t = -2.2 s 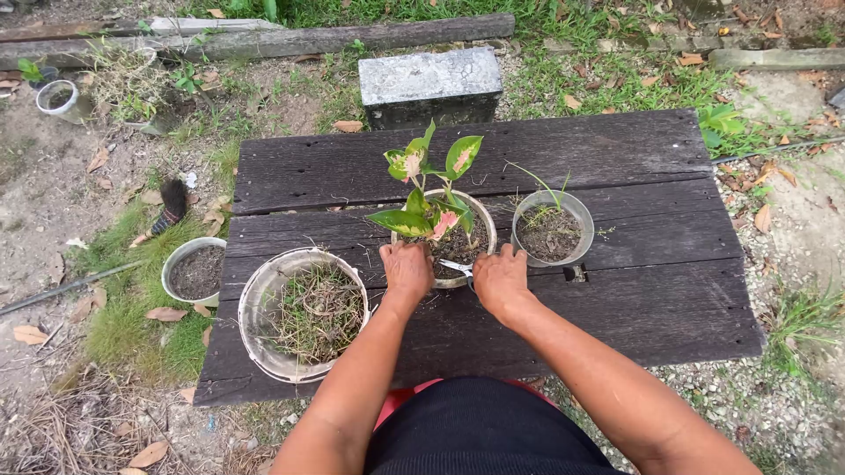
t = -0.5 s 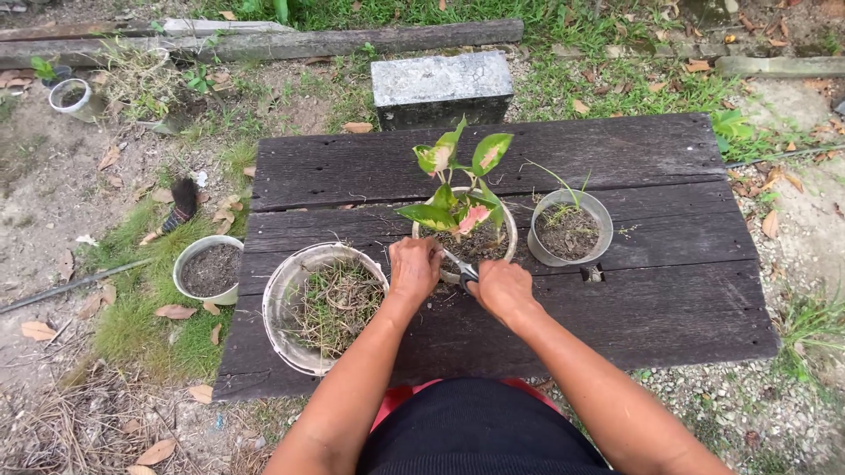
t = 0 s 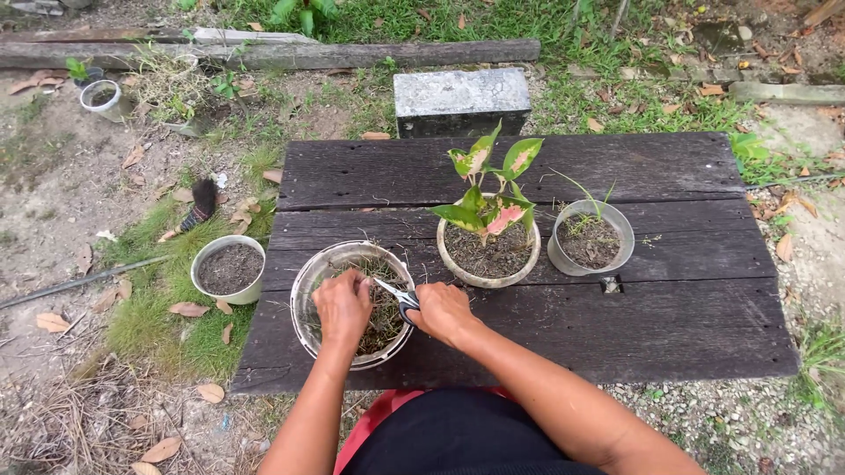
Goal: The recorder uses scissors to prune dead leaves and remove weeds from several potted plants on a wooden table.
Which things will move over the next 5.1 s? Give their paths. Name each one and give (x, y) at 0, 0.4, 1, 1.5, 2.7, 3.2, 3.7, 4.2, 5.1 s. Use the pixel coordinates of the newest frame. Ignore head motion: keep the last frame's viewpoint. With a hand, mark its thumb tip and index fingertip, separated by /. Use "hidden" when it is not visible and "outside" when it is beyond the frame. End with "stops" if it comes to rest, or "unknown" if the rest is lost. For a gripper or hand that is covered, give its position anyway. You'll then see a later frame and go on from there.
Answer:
black-handled scissors: (403, 297) (414, 302) (543, 280) (524, 218) (507, 218) (510, 231) (487, 276) (436, 307) (472, 266)
left hand: (366, 282)/(362, 285) (373, 287)/(369, 280) (525, 245)/(514, 231) (515, 240)/(509, 233) (506, 245)/(498, 241) (504, 252)/(494, 253) (473, 276)/(467, 274) (387, 297)/(382, 295) (449, 282)/(447, 270)
right hand: (409, 314)/(423, 306) (423, 320)/(437, 311) (543, 294)/(566, 302) (513, 236)/(515, 232) (495, 233)/(497, 230) (499, 247)/(499, 246) (476, 286)/(480, 297) (432, 320)/(434, 331) (479, 282)/(489, 275)

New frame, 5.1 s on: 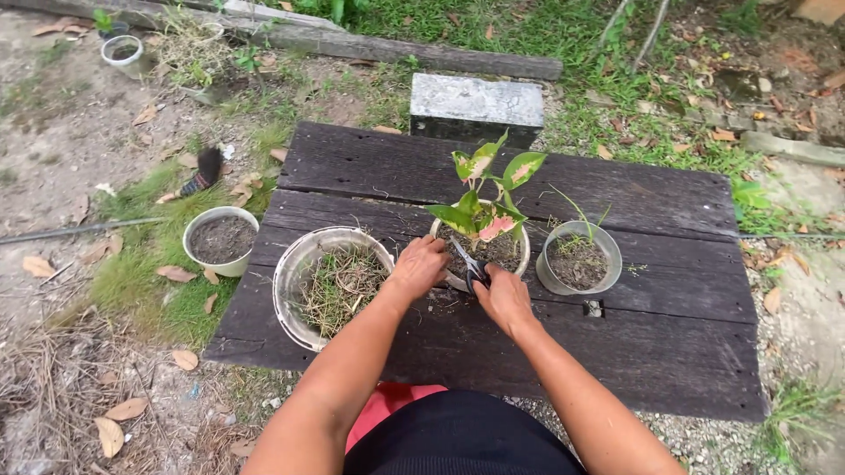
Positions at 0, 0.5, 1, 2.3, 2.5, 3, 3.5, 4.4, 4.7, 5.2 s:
black-handled scissors: (470, 265) (499, 254) (506, 265) (495, 267) (496, 268) (488, 267) (495, 270) (388, 277) (397, 274) (501, 282)
left hand: (445, 278)/(445, 266) (494, 286)/(487, 276) (461, 242)/(458, 227) (464, 241)/(459, 236) (458, 237)/(457, 233) (452, 252)/(451, 252) (452, 255)/(454, 253) (345, 261)/(343, 254) (372, 239)/(370, 238) (474, 255)/(482, 250)
right hand: (474, 283)/(486, 277) (506, 270)/(517, 257) (511, 282)/(520, 272) (510, 264)/(519, 256) (512, 264)/(519, 257) (501, 261)/(510, 258) (512, 273)/(513, 266) (399, 297)/(412, 280) (403, 294)/(418, 283) (498, 299)/(517, 298)

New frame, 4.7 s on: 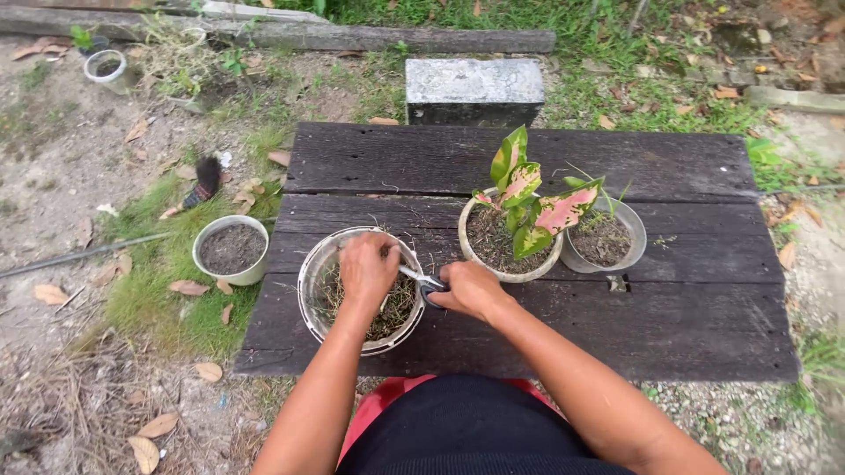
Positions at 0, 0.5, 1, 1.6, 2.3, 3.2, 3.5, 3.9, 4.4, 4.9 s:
black-handled scissors: (424, 280) (531, 276) (552, 274) (562, 263) (566, 252) (560, 246) (571, 245) (561, 243) (555, 241) (564, 239)
left hand: (396, 248)/(393, 246) (498, 251)/(505, 245) (499, 241)/(500, 238) (518, 247)/(505, 240) (525, 248)/(502, 238) (508, 248)/(499, 238) (526, 249)/(503, 233) (509, 250)/(496, 235) (501, 251)/(493, 236) (501, 248)/(496, 232)
right hand: (433, 300)/(447, 286) (530, 295)/(548, 291) (553, 292)/(577, 283) (567, 281)/(584, 266) (576, 268)/(586, 247) (580, 242)/(576, 236) (596, 242)/(591, 240) (581, 241)/(579, 236) (577, 239)/(579, 231) (590, 239)/(587, 235)

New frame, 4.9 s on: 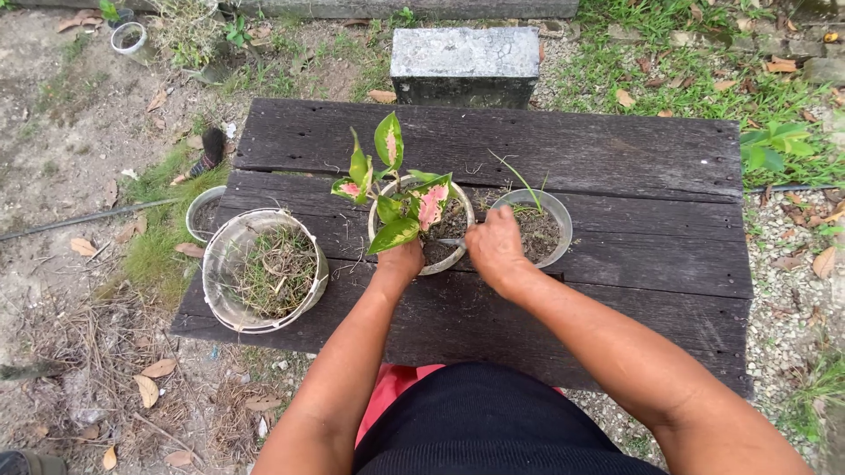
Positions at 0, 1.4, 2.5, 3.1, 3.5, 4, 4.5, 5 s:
black-handled scissors: (457, 243) (433, 258) (390, 257) (429, 251) (434, 258) (437, 258) (428, 261) (440, 260)
white pot with pink and green leafy plant: (421, 223) (413, 225) (406, 225) stops
left hand: (414, 244)/(413, 227) (377, 238)/(377, 233) (340, 238)/(340, 233) (389, 240)/(393, 238) (412, 238)/(416, 228) (406, 233)/(407, 230) (400, 230)/(404, 228) (407, 248)/(409, 238)
right hand: (482, 245)/(484, 239) (444, 270)/(455, 258) (385, 272)/(410, 280) (419, 262)/(444, 281) (423, 264)/(447, 278) (426, 267)/(449, 277) (426, 274)/(446, 281) (437, 276)/(459, 276)

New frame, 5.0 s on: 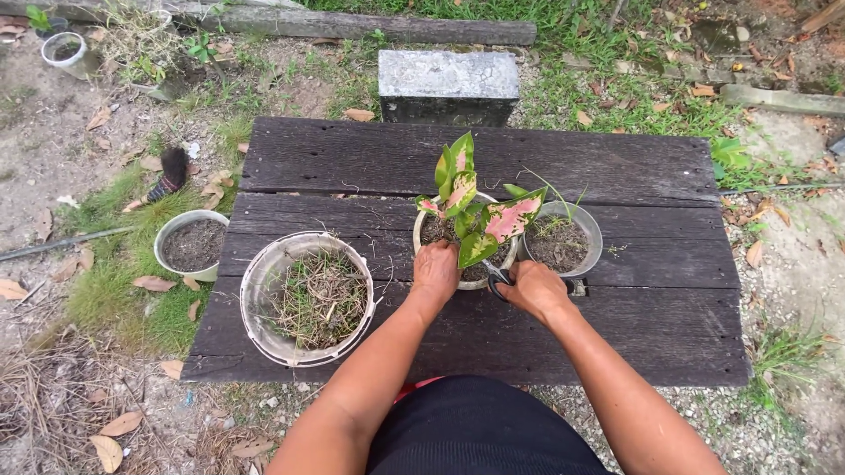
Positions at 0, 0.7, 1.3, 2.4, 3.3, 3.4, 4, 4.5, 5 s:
black-handled scissors: (495, 273) (490, 282) (431, 280) (474, 292) (474, 271) (472, 262) (470, 278) (484, 276) (465, 277)
left hand: (453, 264)/(454, 254) (450, 259)/(458, 250) (402, 256)/(400, 253) (427, 275)/(428, 270) (430, 256)/(423, 246) (430, 258)/(422, 249) (435, 265)/(433, 254) (439, 258)/(432, 249) (458, 262)/(455, 258)
right hand: (496, 288)/(514, 287) (496, 299)/(514, 298) (437, 299)/(452, 295) (473, 310)/(489, 305) (477, 287)/(496, 271) (475, 276)/(490, 255) (475, 292)/(488, 275) (487, 290)/(504, 278) (500, 279)/(502, 273)

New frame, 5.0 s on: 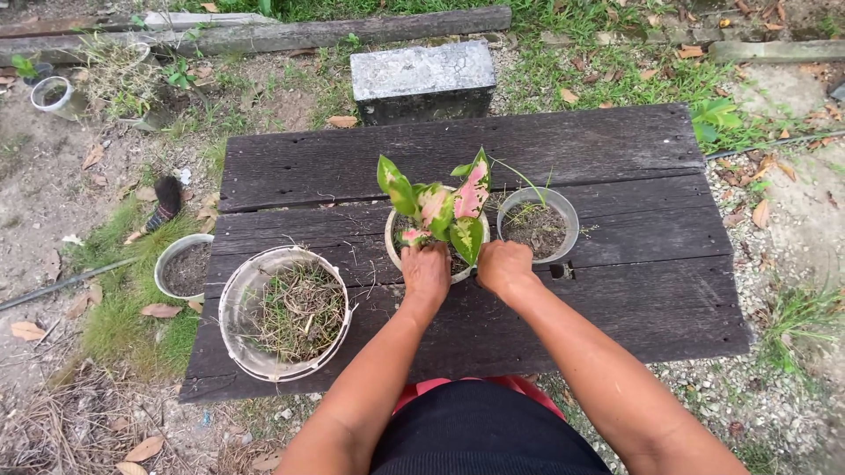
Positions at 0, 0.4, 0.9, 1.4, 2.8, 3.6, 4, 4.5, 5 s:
black-handled scissors: (451, 271) (433, 274) (411, 278) (362, 300) hidden hidden hidden (494, 247) (493, 251)
left hand: (445, 256)/(442, 252) (446, 259)/(447, 254) (380, 261)/(380, 256) (320, 286)/(316, 281) (440, 270)/(430, 245) (450, 265)/(443, 256) (447, 261)/(445, 257) (443, 260)/(445, 255) (457, 258)/(452, 254)
right hand: (487, 269)/(490, 262) (484, 277)/(493, 266) (419, 295)/(435, 283) (371, 315)/(388, 304) (479, 268)/(486, 257) (494, 257)/(492, 248) (494, 247)/(490, 242) (505, 255)/(508, 239) (504, 263)/(510, 243)

